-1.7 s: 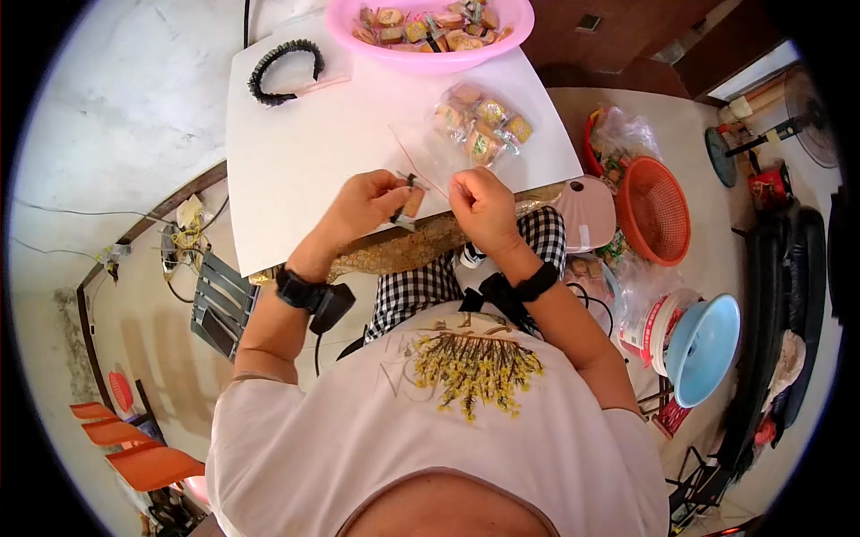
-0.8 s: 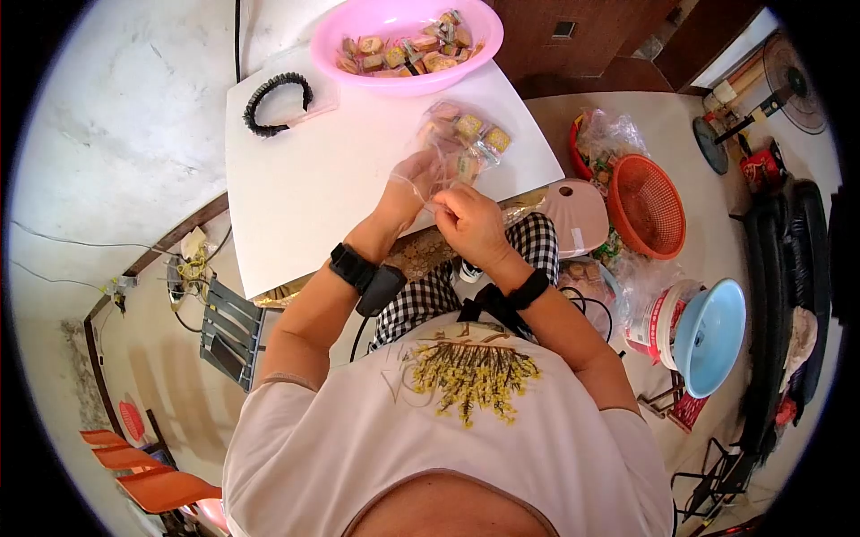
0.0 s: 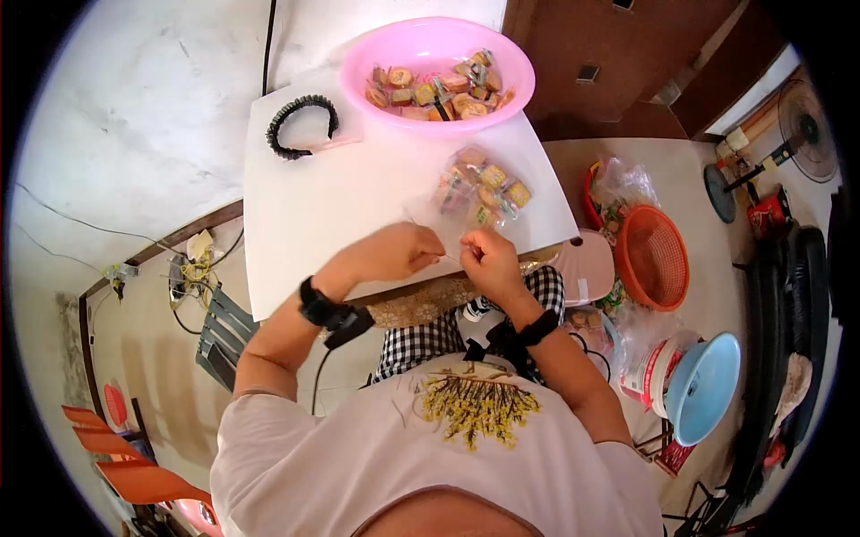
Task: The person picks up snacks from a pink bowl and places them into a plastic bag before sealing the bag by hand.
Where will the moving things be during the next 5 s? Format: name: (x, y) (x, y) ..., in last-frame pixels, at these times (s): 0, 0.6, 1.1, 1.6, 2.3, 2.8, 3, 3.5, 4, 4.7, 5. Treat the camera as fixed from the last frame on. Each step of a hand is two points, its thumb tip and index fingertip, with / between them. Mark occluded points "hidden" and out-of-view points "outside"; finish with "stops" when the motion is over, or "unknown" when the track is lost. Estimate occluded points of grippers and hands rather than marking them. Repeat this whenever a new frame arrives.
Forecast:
clear zip bag filled with snacks: (470, 197) (474, 195) (475, 198) (474, 208) (484, 206) (479, 193) (478, 196) (480, 197) (478, 202) (490, 198) (483, 205)
wrapped orange snack with black stripe: hidden (443, 116) (446, 93) (429, 241) hidden hidden hidden hidden hidden hidden hidden
wrapped snack with dark silver edge: hidden hidden hidden hidden hidden hidden hidden (445, 93) (418, 231) hidden hidden
left hand: (430, 254)/(440, 250) (431, 114)/(428, 112) (430, 96)/(423, 98) (417, 255)/(413, 251) (468, 243)/(474, 231) (412, 117)/(422, 112) (424, 102)/(423, 101) (436, 103)/(435, 96) (405, 241)/(413, 223) (481, 202)/(485, 188) (449, 252)/(460, 236)
right hand: (465, 250)/(465, 243) (466, 248)/(466, 246) (464, 248)/(466, 245) (466, 249)/(470, 243) (472, 267)/(476, 259) (465, 247)/(466, 243) (467, 248)/(467, 245) (468, 247)/(470, 243) (473, 241)/(475, 238) (465, 249)/(474, 242) (469, 265)/(481, 255)

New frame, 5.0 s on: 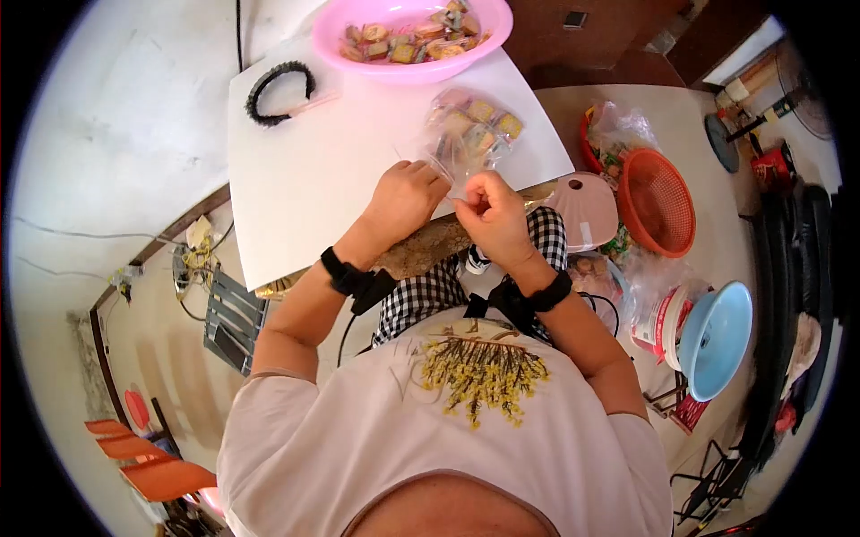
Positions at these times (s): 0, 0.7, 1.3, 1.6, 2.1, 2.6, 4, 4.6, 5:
clear zip bag filled with snacks: (465, 140) (459, 144) (440, 157) (426, 171) (413, 173) (413, 167) (399, 171) (408, 167) (415, 163)
left hand: (435, 194)/(445, 176) (398, 161)/(396, 154) (367, 135)/(360, 126) (361, 143)/(354, 137) (341, 139)/(334, 138) (338, 135)/(334, 133) (345, 106)/(346, 121) (344, 106)/(347, 119) (338, 107)/(341, 119)
right hand: (456, 204)/(467, 192) (493, 204)/(494, 201) (535, 127)/(539, 123) (516, 149)/(509, 146) (509, 145)/(527, 135) (506, 128)/(531, 127) (390, 123)/(392, 104) (439, 120)/(451, 109) (483, 112)/(500, 104)

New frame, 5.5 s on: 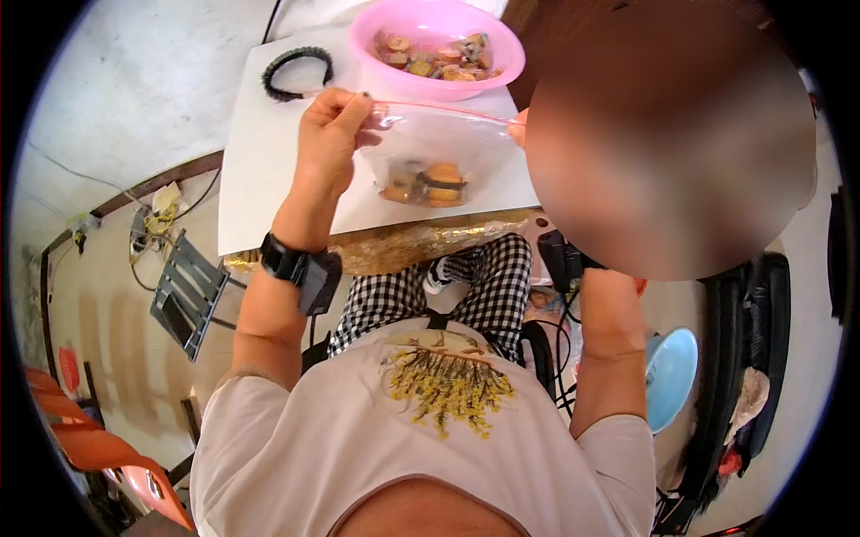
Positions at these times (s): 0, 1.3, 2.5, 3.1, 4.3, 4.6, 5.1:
clear zip bag filled with snacks: (433, 156) hidden (570, 312) (544, 322) hidden hidden hidden
left hand: (359, 99)/(359, 110) (460, 142)/(440, 139) (435, 226)/(470, 192) (434, 228)/(469, 191) (339, 117)/(337, 116) (343, 87)/(344, 87) (342, 80)/(341, 81)
right hand: (509, 130)/(511, 133) (601, 176)/(599, 178) (615, 326)/(614, 329) (582, 343)/(577, 347) (462, 164)/(467, 167) stops

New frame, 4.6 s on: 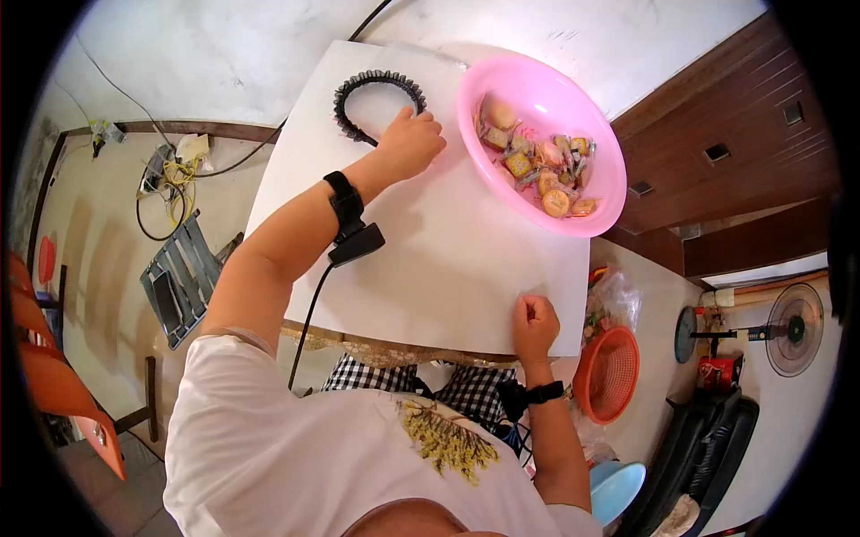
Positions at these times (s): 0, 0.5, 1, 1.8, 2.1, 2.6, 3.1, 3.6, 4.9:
empty clear zip bag: hidden (399, 126) (405, 119) (425, 108) (453, 217) (442, 268) (423, 282) (404, 320) (409, 343)
left hand: (429, 151)/(429, 151) (430, 139)/(428, 138) (425, 137)/(427, 139) (398, 84)/(431, 87) (422, 197)/(443, 198) (460, 267)/(460, 270) (470, 293)/(471, 298) (474, 311)/(469, 313) (476, 345)/(473, 343)
right hand: (521, 299)/(523, 304) (522, 300)/(522, 305) (522, 301)/(523, 305) (522, 300)/(524, 303) (501, 292)/(509, 285) (483, 307)/(480, 305) (486, 321)/(473, 316) (478, 331)/(476, 338) (491, 349)/(479, 355)

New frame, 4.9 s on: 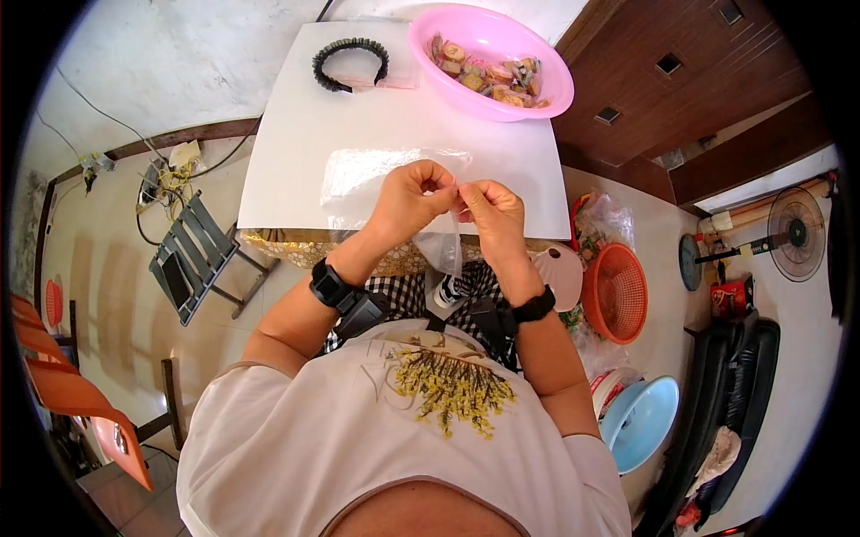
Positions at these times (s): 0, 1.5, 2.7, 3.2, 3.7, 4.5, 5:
empty clear zip bag: (394, 195) (397, 202) (456, 171) (478, 193) (469, 182) stops
left hand: (453, 190)/(451, 190) (426, 172)/(426, 172) (408, 198)/(413, 188) (365, 17)/(371, 7) (429, 75)/(434, 59) (460, 70)/(458, 70) (508, 101)/(510, 105)
right hand: (465, 183)/(457, 194) (462, 187)/(468, 180) (461, 226)/(466, 217) (508, 229)/(508, 221) (490, 228)/(492, 219) (491, 217)/(489, 219) (490, 215)/(490, 218)

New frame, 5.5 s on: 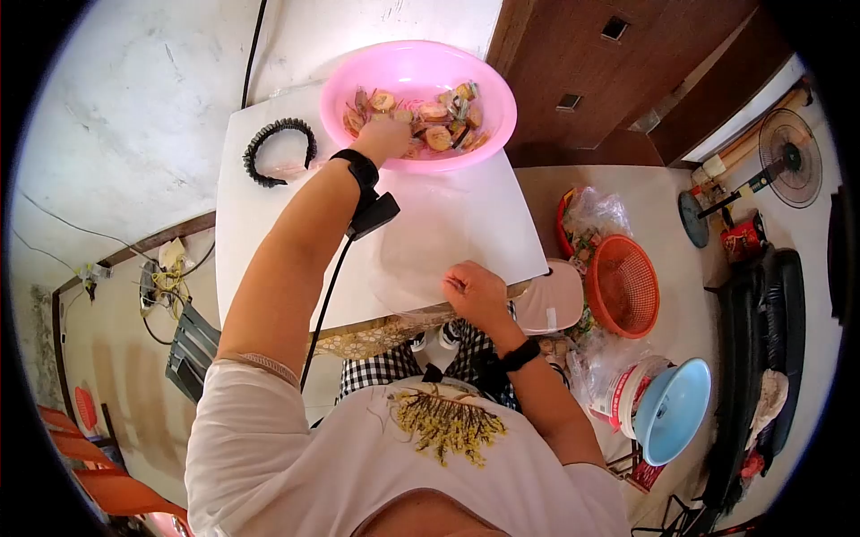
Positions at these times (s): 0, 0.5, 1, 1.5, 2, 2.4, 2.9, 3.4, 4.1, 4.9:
empty clear zip bag: (427, 251) (422, 253) (426, 255) (423, 263) (399, 262) (397, 269) (410, 242) (426, 239) (433, 250) (424, 256)
wrapped round pink snack: hidden hidden hidden (399, 130) (392, 333) (380, 301) (392, 280) (405, 250) (404, 240) (396, 227)
left hand: (398, 141)/(402, 140) (410, 142)/(410, 145) (415, 152)/(415, 145) (393, 131)/(393, 113) (369, 339)/(381, 333) (371, 309)/(371, 303) (402, 306)/(403, 292) (408, 273)/(411, 264) (411, 285)/(417, 276) (393, 261)/(397, 256)
right hand: (448, 281)/(454, 285) (447, 282)/(454, 284) (448, 282)/(451, 284) (447, 289)/(449, 285) (425, 288)/(435, 293) (408, 306)/(416, 308) (422, 297)/(426, 295) (417, 296)/(422, 292) (426, 300)/(428, 295) (441, 296)/(440, 288)

